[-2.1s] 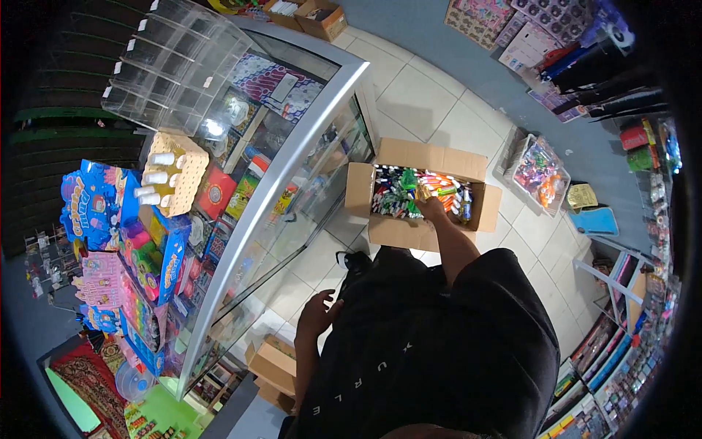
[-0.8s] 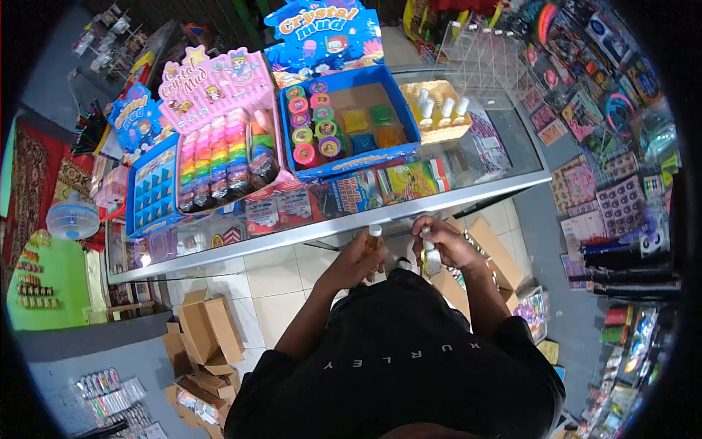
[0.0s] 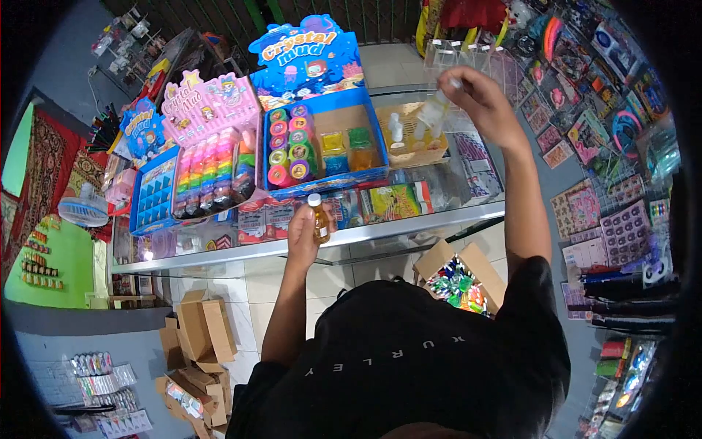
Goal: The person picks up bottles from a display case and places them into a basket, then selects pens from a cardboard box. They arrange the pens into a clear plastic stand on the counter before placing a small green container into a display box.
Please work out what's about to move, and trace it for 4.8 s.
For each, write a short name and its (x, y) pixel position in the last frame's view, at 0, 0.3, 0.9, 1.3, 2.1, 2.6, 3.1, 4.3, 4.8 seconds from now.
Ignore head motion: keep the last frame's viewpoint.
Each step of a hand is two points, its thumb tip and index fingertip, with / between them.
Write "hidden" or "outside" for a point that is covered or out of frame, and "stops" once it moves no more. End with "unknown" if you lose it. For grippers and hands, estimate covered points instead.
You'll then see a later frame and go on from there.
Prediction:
yellow spray bottle with white label: (435, 109) (416, 106) (416, 115) (415, 121) (445, 129) hidden hidden hidden hidden
small amber bottle with white cap: (319, 221) (318, 222) (318, 224) (318, 224) (338, 250) (405, 277) (386, 280) (359, 164) (324, 107)
left hand: (308, 210)/(326, 207) (309, 212)/(327, 209) (309, 215)/(326, 210) (310, 215)/(326, 210) (343, 243)/(356, 237) (416, 288)/(419, 277) (393, 295)/(397, 285) (334, 280)/(337, 285) (310, 299)/(314, 302)
right hand: (445, 92)/(440, 84) (420, 92)/(415, 82) (419, 113)/(412, 105) (421, 113)/(414, 106) (413, 258)/(411, 240) (437, 288)/(440, 281) (410, 293)/(415, 286) (364, 145)/(368, 141) (314, 100)/(317, 90)

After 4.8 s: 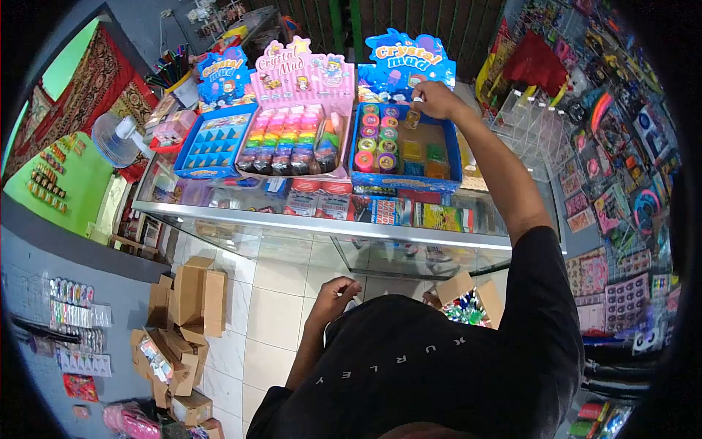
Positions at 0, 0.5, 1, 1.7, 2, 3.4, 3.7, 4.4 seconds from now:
left hand: (357, 285)/(358, 290) (358, 284)/(358, 290) (364, 287)/(363, 289) (411, 281)/(408, 281) (442, 304)/(438, 305) (367, 326)/(361, 328) (372, 334)/(365, 336) (375, 340)/(368, 337)
right hand: (413, 107)/(418, 99) (407, 107)/(418, 101) (426, 120)/(430, 113) (434, 306)/(438, 304) (456, 313)/(458, 311) (475, 361)/(479, 359) (469, 354)/(473, 350) (482, 351)/(483, 348)

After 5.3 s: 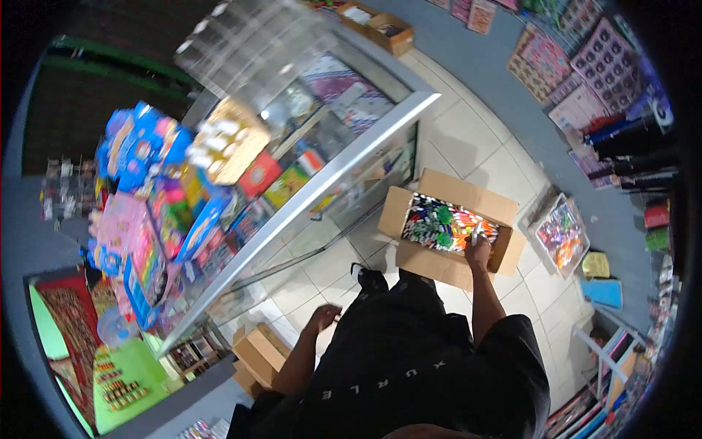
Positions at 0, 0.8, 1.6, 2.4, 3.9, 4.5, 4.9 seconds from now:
dark blue spray bottle: hidden (241, 284) (224, 284) (179, 258) (177, 148) stops
yellow spray bottle with blue label: (475, 236) (244, 310) (206, 288) (144, 223) (139, 134) (224, 249) (180, 187)
left hand: (340, 308)/(340, 311) (227, 310)/(228, 291) (211, 301)/(217, 281) (198, 277)/(192, 262) (189, 273)/(189, 270) (195, 271)/(193, 267) (195, 270)/(194, 266)
right hand: (467, 240)/(470, 238) (229, 297)/(228, 291) (196, 286)/(191, 275) (149, 243)/(148, 229) (139, 151)/(140, 135) (195, 228)/(203, 224) (187, 166)/(189, 164)

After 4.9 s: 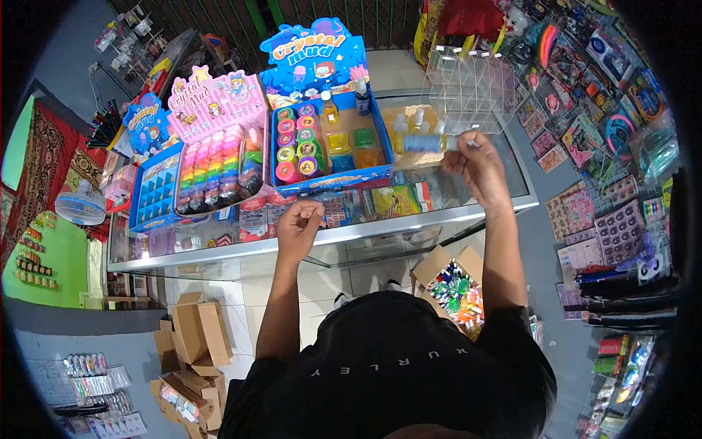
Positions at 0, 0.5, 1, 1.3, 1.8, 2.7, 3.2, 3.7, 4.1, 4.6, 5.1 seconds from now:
yellow spray bottle with blue label: (426, 143) (444, 94) (433, 91) (432, 99) (377, 94) (362, 105) stops
left hand: (321, 210)/(320, 207) (321, 211)/(320, 207) (318, 210)/(317, 206) (317, 210)/(315, 206) (318, 209)/(318, 205) (318, 214)/(317, 212) (317, 212)/(316, 210) (317, 213)/(316, 210) (320, 216)/(320, 213) (342, 239)/(322, 246) (349, 240)/(334, 250)
right hand: (463, 142)/(459, 141) (463, 87)/(470, 84) (439, 79)/(447, 76) (435, 86)/(445, 82) (385, 72)/(395, 65) (354, 94)/(360, 85) (359, 96)/(370, 89) (358, 98)/(371, 86) (367, 136)/(371, 123) (367, 254)/(364, 252) (383, 309)/(380, 300)

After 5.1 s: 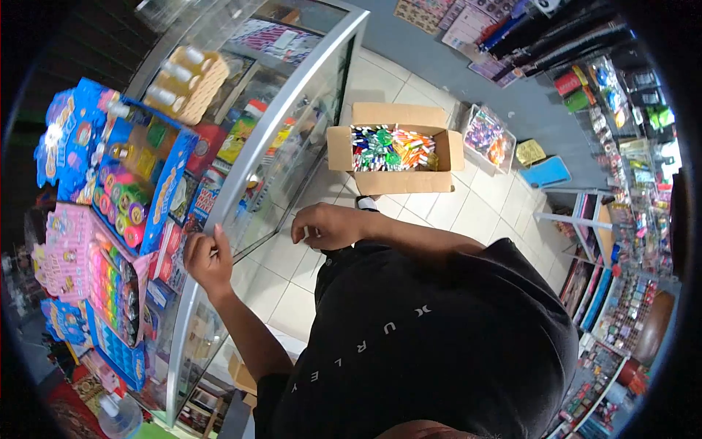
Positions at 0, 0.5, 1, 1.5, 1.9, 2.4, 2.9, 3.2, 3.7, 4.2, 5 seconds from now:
yellow spray bottle with white label: hidden (431, 160) (431, 160) hidden hidden hidden hidden hidden hidden (413, 147) hidden
left hand: (216, 227)/(215, 249) (344, 242)/(334, 251) (316, 272)/(315, 277) (362, 241)/(360, 246) (349, 259)/(348, 265) (347, 267)/(346, 272) (351, 275)/(350, 280) (359, 279)/(357, 284) (369, 301)/(362, 301) (361, 303)/(361, 308) (373, 302)/(373, 305)
right hand: (310, 243)/(299, 240) (390, 183)/(385, 180) (425, 179)/(424, 177) (423, 160)/(422, 153) (427, 158)/(425, 152) (428, 151)/(429, 144) (427, 160)/(428, 158) (424, 167)/(424, 164) (424, 162)/(421, 156) stops

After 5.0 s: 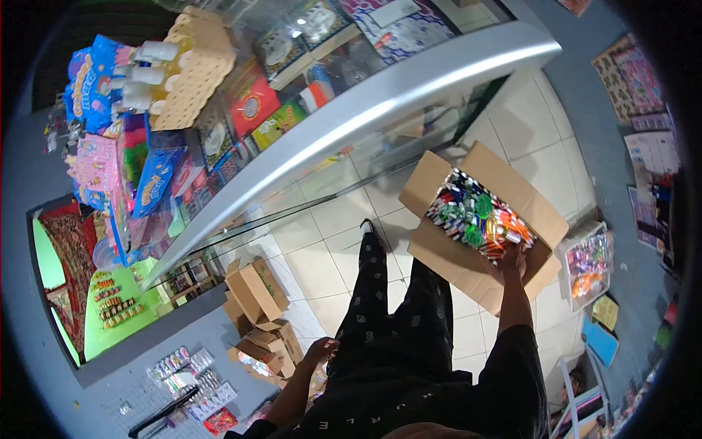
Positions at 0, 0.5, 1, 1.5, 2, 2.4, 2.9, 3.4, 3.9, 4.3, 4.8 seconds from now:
yellow spray bottle with white label: hidden hidden hidden hidden hidden (193, 322) (171, 308) (35, 142) (91, 77) (124, 55) (127, 56)
bunch of orange pens: hidden (501, 249) (510, 249) (497, 228) (238, 264) (175, 274) (189, 283) (185, 285) (191, 291) (197, 296) (202, 303)
left hand: (337, 344)/(337, 343) (339, 341)/(340, 343) (340, 332)/(344, 334) (332, 294)/(334, 289) (239, 288)/(248, 265) (168, 270)/(177, 263) (182, 281)/(195, 271) (178, 280)/(189, 271) (184, 287)/(196, 276) (190, 291)/(202, 279) (193, 299)/(207, 286)
right hand: (505, 254)/(508, 245) (503, 249)/(507, 246) (505, 261)/(519, 251) (483, 242)/(498, 238) (254, 287)/(256, 277) (180, 289)/(197, 275) (160, 266)/(167, 260) unknown

